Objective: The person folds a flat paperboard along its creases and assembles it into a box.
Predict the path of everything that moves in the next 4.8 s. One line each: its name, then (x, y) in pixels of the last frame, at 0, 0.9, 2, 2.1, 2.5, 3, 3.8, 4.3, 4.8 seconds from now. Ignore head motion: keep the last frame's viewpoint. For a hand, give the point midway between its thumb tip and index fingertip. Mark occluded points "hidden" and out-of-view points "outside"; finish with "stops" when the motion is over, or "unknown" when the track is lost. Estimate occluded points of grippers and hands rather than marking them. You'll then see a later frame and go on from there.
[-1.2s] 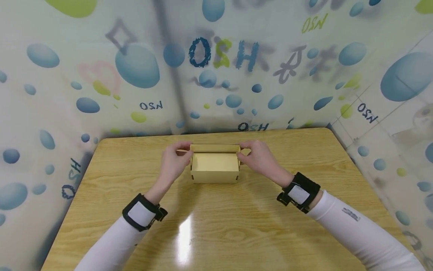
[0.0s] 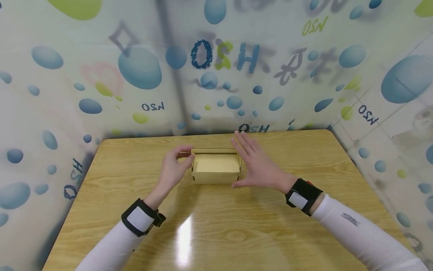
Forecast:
left hand: (199, 152) (199, 153) (206, 161) (206, 162) (206, 165) (206, 168) stops

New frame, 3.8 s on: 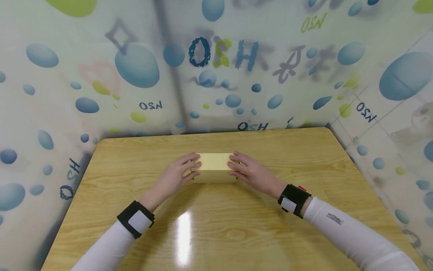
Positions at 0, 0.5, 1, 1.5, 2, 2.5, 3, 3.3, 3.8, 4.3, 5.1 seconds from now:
left hand: (206, 170) (206, 170) (206, 170) (207, 171) (200, 156) (209, 162) (209, 165) (208, 168) (208, 179) (211, 185) (208, 174)
right hand: (235, 171) (235, 163) (234, 157) (230, 165) (230, 165) (230, 166) (232, 165) (234, 166) (231, 179) (231, 184) (230, 173)

